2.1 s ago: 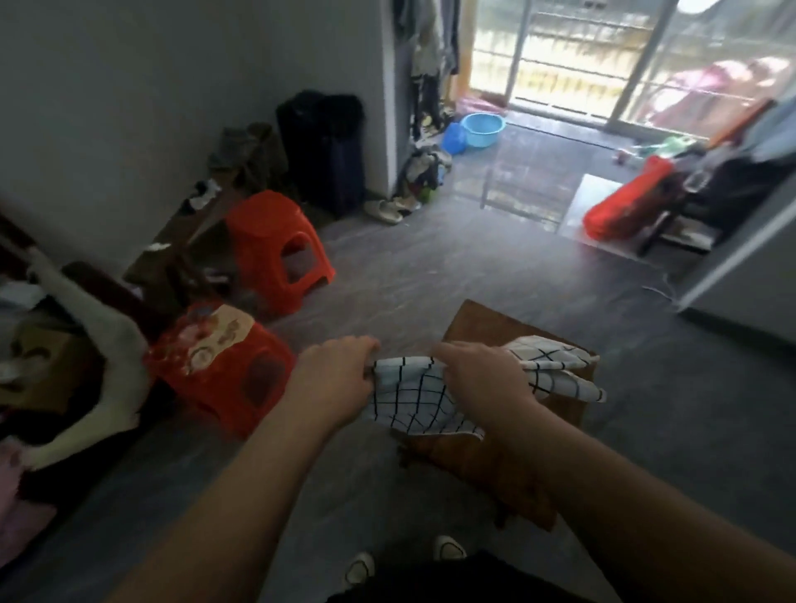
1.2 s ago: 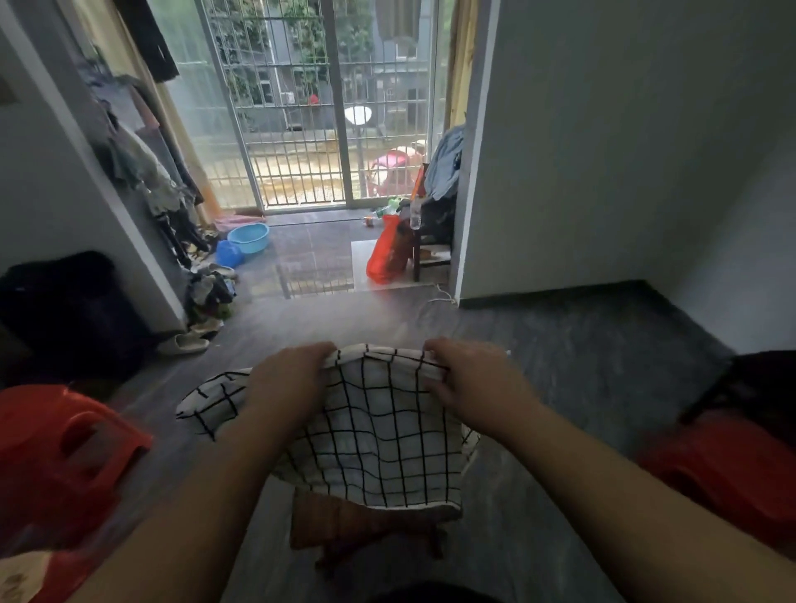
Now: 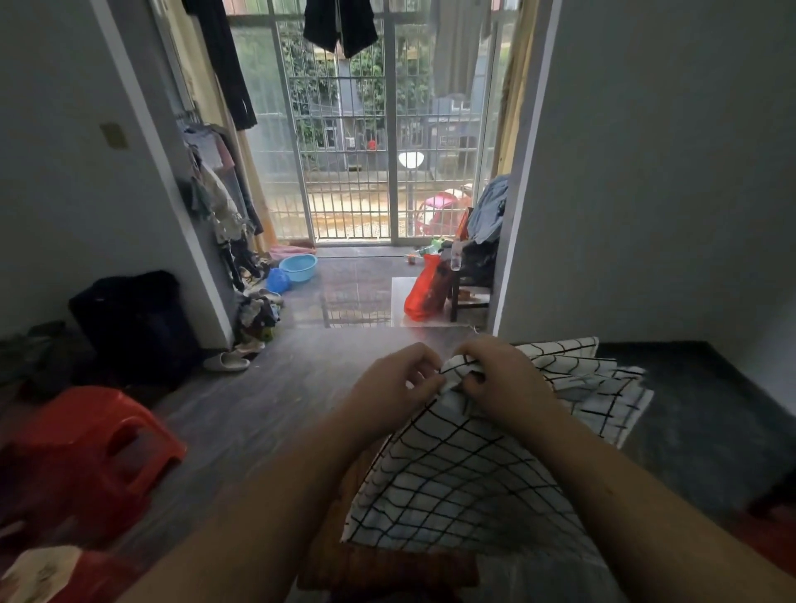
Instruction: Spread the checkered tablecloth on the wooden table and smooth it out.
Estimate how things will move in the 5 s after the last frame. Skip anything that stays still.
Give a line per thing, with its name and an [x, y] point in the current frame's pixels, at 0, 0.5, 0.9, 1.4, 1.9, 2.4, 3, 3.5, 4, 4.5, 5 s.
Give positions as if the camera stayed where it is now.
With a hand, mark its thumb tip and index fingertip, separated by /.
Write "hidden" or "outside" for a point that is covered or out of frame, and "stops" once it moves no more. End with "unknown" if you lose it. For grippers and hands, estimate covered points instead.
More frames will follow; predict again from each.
white checkered tablecloth: [466, 466] [389, 486] [377, 465] [361, 397] [366, 322] [449, 278] [444, 247] [419, 247] [429, 276] [371, 305] [303, 330]
left hand: [441, 378]/[440, 371] [428, 371]/[428, 374] [376, 339]/[377, 347] [355, 277]/[354, 281] [321, 195]/[316, 201] [382, 128]/[379, 148] [356, 45]/[364, 66] [316, 94]/[341, 90] [363, 145]/[388, 67] [336, 167]/[337, 163] [261, 202]/[265, 193]
right hand: [465, 377]/[454, 364] [445, 362]/[431, 337] [435, 348]/[419, 323] [379, 294]/[369, 278] [386, 210]/[397, 202] [415, 136]/[422, 122] [519, 138]/[530, 130] [498, 98]/[478, 98] [407, 124]/[407, 102] [360, 174]/[353, 147] [309, 198]/[295, 180]

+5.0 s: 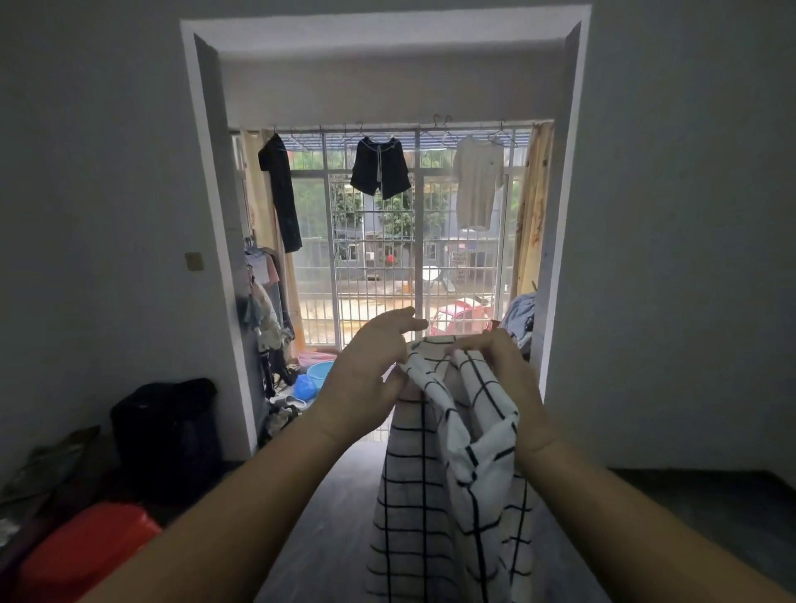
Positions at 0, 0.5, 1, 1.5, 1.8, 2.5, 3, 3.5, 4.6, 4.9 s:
white checkered tablecloth: [453, 485] [391, 518] [380, 495] [430, 486] [468, 496] [416, 417] [431, 366] [454, 452] outside outside
left hand: [405, 361]/[413, 355] [285, 371]/[295, 364] [236, 378]/[241, 385] [318, 410]/[314, 364] [366, 427]/[353, 430] [376, 297]/[375, 299] [379, 289]/[379, 290] [390, 435]/[385, 435] outside outside
right hand: [455, 363]/[453, 353] [472, 361]/[461, 344] [522, 347]/[510, 344] [548, 334]/[544, 328] [536, 338]/[533, 339] [520, 300]/[515, 298] [535, 292]/[531, 287] [539, 452]/[533, 445] outside outside

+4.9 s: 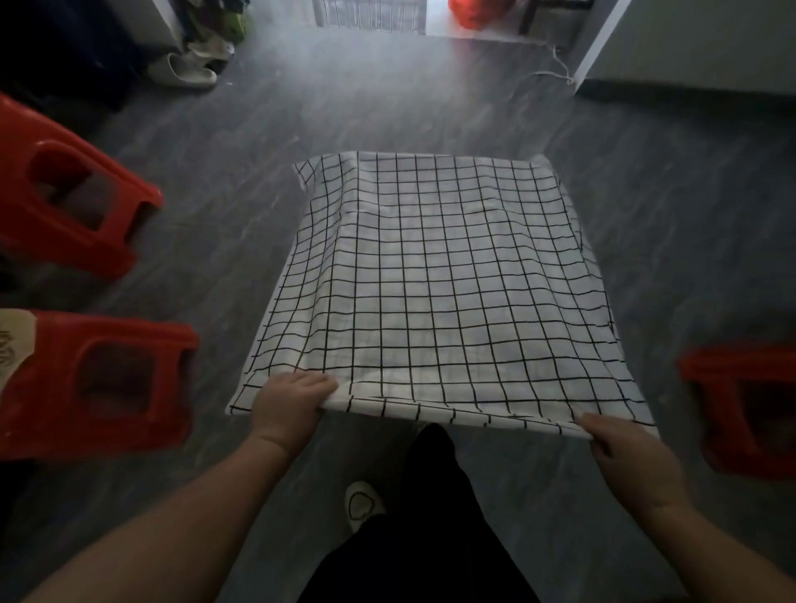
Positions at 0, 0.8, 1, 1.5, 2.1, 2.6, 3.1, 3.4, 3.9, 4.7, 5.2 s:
white checkered tablecloth: [438, 288] [440, 282] [440, 282] [440, 282] [440, 282] [429, 282] [427, 286] [423, 284] [423, 275] [446, 269] [446, 269]
left hand: [323, 423]/[332, 398] [361, 458]/[365, 414] [378, 447]/[378, 406] [472, 415]/[478, 381] [531, 387]/[542, 340] [520, 389]/[529, 340] [528, 387]/[534, 344] [525, 389]/[533, 344] [533, 388]/[537, 342] [388, 395]/[371, 354] [280, 401]/[263, 386]
right hand: [595, 446]/[582, 427] [495, 456]/[487, 426] [500, 451]/[493, 421] [566, 447]/[562, 419] [576, 397]/[575, 392] [551, 409]/[547, 403] [527, 399]/[538, 368] [532, 388]/[523, 377] [528, 395]/[528, 368] [452, 380]/[442, 346] [355, 371]/[346, 340]

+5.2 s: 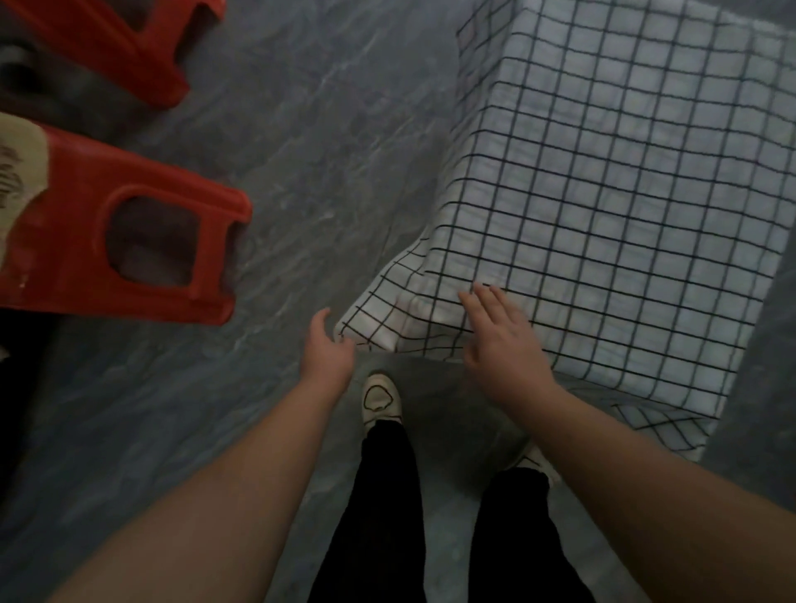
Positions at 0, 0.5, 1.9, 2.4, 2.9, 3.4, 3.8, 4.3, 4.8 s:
white checkered tablecloth: [609, 211] [584, 220] [602, 224] [615, 201] stops
left hand: [352, 338]/[330, 309] [353, 318]/[358, 324] [397, 323]/[408, 293] [398, 340]/[392, 278] [457, 274]/[432, 249] [466, 291]/[451, 254] [659, 127]/outside unknown
right hand: [468, 334]/[466, 286] [444, 325]/[446, 290] [455, 332]/[447, 294] [457, 333]/[443, 293] [546, 321]/[551, 287] [606, 338]/[614, 287] outside unknown

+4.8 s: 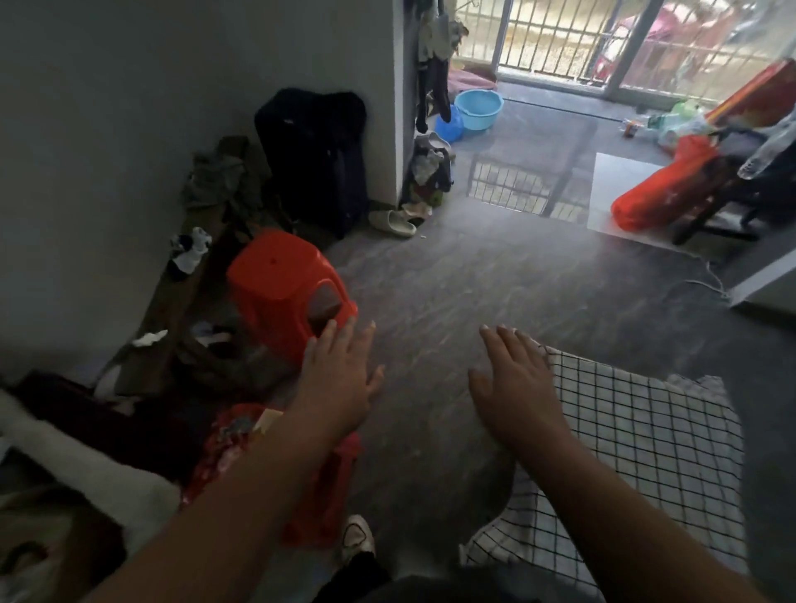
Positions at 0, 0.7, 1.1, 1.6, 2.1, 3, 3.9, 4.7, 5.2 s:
white checkered tablecloth: [628, 466] [628, 466] [628, 466] [628, 466] [628, 466] [628, 466] [628, 466] [676, 453] [673, 450]
left hand: [380, 364]/[367, 317] [463, 212]/[464, 181] [550, 125]/[553, 102] [641, 85]/[655, 74] [766, 139]/outside outside [742, 428]/[731, 427] [747, 430]/[749, 434] [717, 418]/[714, 411]
right hand: [471, 365]/[488, 321] [517, 226]/[534, 206] [589, 133]/[608, 113] [672, 108]/[692, 109] [769, 164]/outside outside [724, 411]/[723, 433] [707, 410]/[711, 432] [702, 406]/[705, 428]

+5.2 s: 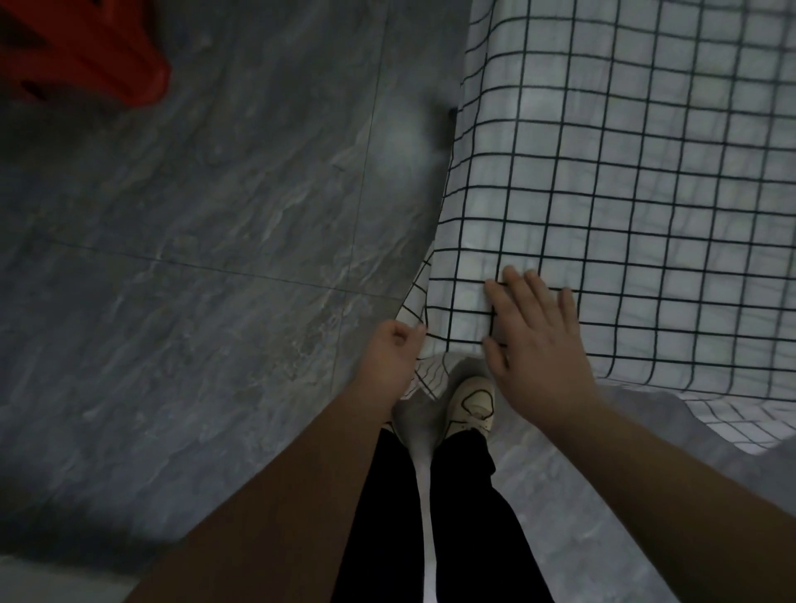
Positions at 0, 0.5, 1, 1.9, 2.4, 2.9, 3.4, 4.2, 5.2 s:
white checkered tablecloth: [628, 199] [666, 180] [664, 195] [706, 171] stops
left hand: [422, 322]/[416, 339] [468, 352]/[453, 288] [453, 346]/[463, 315] [480, 231]/[469, 215] [502, 348]/[472, 263] [463, 342]/[459, 295] [475, 351]/[470, 279] [787, 441]/outside [734, 405]/[779, 345]
right hand: [490, 334]/[496, 281] [497, 338]/[506, 285] [492, 339]/[503, 287] [498, 349]/[500, 285] [501, 353]/[505, 275] [506, 353]/[505, 283] [518, 350]/[520, 279] outside [794, 407]/[791, 375]

